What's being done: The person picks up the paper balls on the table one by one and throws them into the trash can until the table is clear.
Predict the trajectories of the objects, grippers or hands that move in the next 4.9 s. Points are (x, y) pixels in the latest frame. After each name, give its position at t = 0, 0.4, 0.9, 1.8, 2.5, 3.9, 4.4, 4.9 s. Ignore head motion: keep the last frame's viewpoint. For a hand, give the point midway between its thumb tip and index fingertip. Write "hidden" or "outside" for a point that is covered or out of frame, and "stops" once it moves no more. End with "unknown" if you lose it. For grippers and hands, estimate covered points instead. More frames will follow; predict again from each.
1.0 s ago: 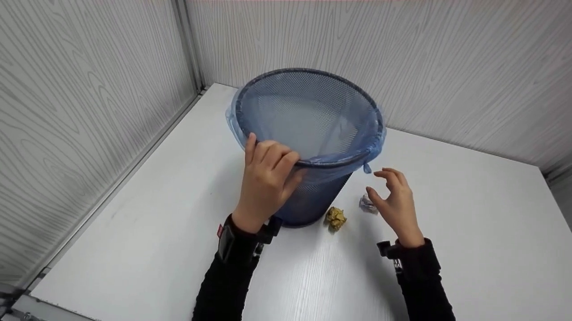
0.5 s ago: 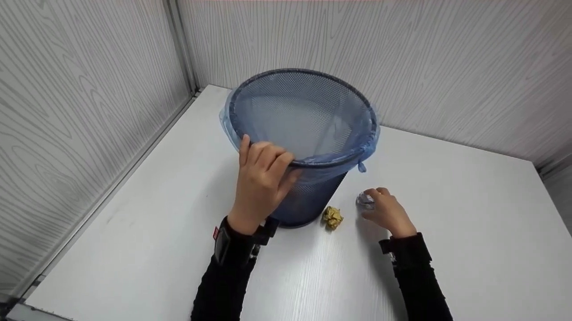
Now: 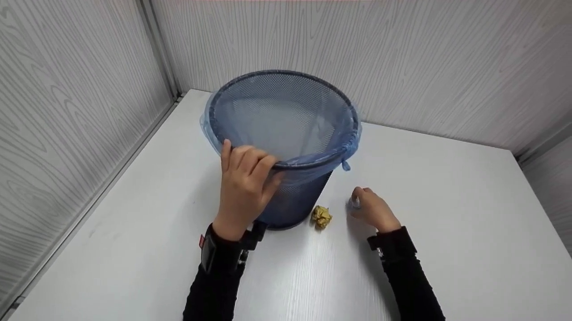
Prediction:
white crumpled paper ball: (355, 205) (363, 191) (377, 166) (302, 152) hidden hidden hidden hidden
yellow crumpled paper ball: (321, 217) (321, 217) (321, 217) (321, 217) (321, 217) (324, 217) (358, 185) (342, 142)
right hand: (350, 203) (350, 199) (371, 162) (335, 141) (340, 174) (321, 214) (349, 183) (341, 145)

